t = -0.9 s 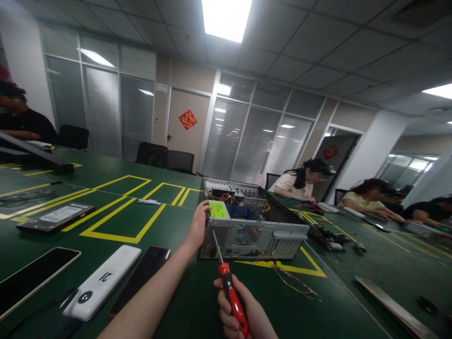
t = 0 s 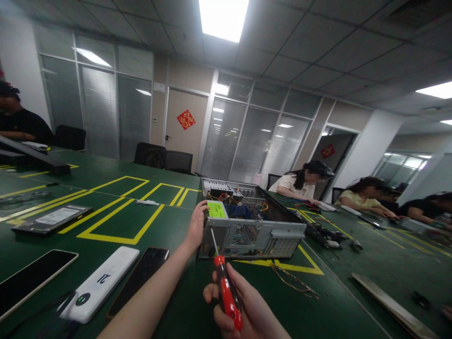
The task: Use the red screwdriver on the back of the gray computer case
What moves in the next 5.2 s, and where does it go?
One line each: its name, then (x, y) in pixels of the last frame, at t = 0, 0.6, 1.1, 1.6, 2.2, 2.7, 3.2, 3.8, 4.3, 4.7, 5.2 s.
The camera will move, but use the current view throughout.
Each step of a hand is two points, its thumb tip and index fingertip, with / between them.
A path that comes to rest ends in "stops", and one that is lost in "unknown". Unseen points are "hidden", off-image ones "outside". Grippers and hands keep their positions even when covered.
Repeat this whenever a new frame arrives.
red and black screwdriver: (222, 273) (228, 270) (217, 278) (225, 272) (210, 276) (226, 274) (210, 275) (227, 281) (243, 277) (243, 279) (239, 278)
right hand: (225, 262)/(213, 279) (238, 275)/(220, 283) (228, 283)/(208, 283) (234, 279)/(216, 288) (222, 317)/(202, 277) (233, 277)/(221, 289) (222, 298)/(201, 277) (233, 288)/(217, 299) (248, 279)/(233, 289) (247, 281)/(233, 292) (249, 286)/(227, 281)

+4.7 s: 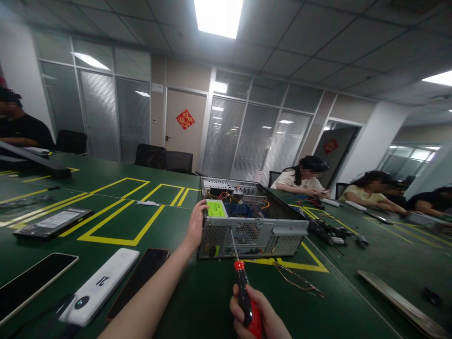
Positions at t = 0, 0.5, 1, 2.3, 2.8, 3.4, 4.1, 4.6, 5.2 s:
red and black screwdriver: (243, 279) (239, 277) (249, 272) (231, 272) (245, 276) (243, 272) (242, 279) stops
right hand: (247, 281)/(233, 292) (249, 286)/(227, 281) (258, 282)/(243, 290) (245, 303)/(225, 279) (251, 282)/(234, 277) (253, 285)/(231, 275) (246, 299)/(234, 295) stops

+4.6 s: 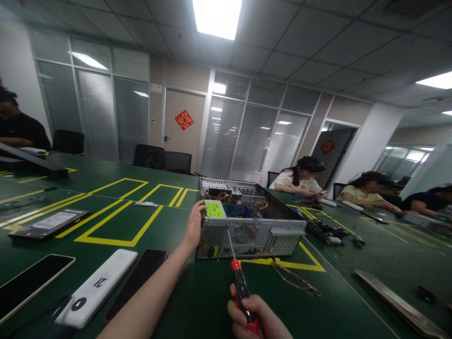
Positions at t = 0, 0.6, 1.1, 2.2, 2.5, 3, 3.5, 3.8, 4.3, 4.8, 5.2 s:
red and black screwdriver: (240, 279) (240, 279) (238, 278) (228, 283) (223, 283) (222, 279) (221, 282) (223, 280) (224, 274) (219, 280) (224, 276)
right hand: (244, 298)/(233, 293) (244, 299)/(233, 295) (248, 289)/(231, 285) (236, 299)/(216, 289) (230, 298)/(211, 289) (228, 291)/(211, 283) (228, 288)/(212, 287) (229, 283)/(216, 296) (232, 275)/(213, 281) (226, 281)/(208, 286) (238, 277)/(222, 292)

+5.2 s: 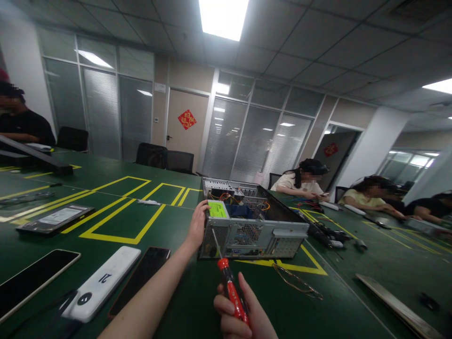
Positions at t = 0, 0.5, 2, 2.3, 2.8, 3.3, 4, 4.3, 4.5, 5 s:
right hand: (241, 278)/(225, 292) (236, 275)/(219, 284) (225, 275)/(210, 284) (233, 278)/(224, 294) (233, 280)/(223, 299) (233, 280)/(223, 296) (230, 277)/(222, 294) (232, 275)/(219, 287) (229, 280)/(221, 299) (235, 275)/(221, 283)

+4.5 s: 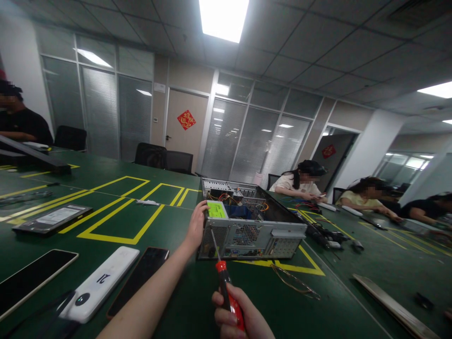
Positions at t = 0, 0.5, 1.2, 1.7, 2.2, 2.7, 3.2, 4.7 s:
red and black screwdriver: (225, 279) (226, 276) (238, 279) (237, 280) (237, 280) (243, 279) (243, 277) (237, 280)
right hand: (228, 280)/(219, 299) (234, 275)/(220, 283) (243, 279)/(230, 287) (243, 278)/(229, 287) (242, 277)/(230, 291) (248, 274)/(240, 294) (248, 274)/(237, 287) (237, 270)/(227, 278)

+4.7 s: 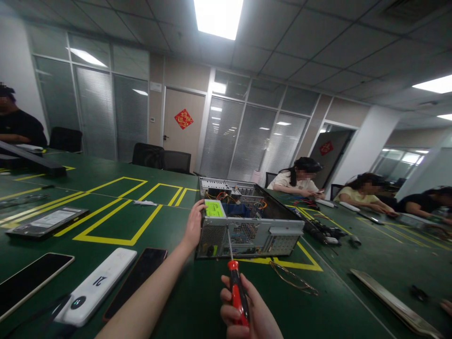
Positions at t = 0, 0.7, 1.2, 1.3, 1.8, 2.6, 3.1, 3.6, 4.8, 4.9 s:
red and black screwdriver: (235, 278) (240, 277) (239, 275) (241, 277) (239, 275) (240, 276) (237, 276) (244, 274) (244, 275) (239, 276)
right hand: (235, 268)/(225, 276) (242, 272)/(234, 280) (240, 267)/(232, 280) (241, 270)/(233, 277) (242, 268)/(230, 274) (248, 272)/(232, 278) (238, 267)/(232, 283) (248, 271)/(239, 278) (249, 272)/(238, 276) (246, 273)/(234, 278)

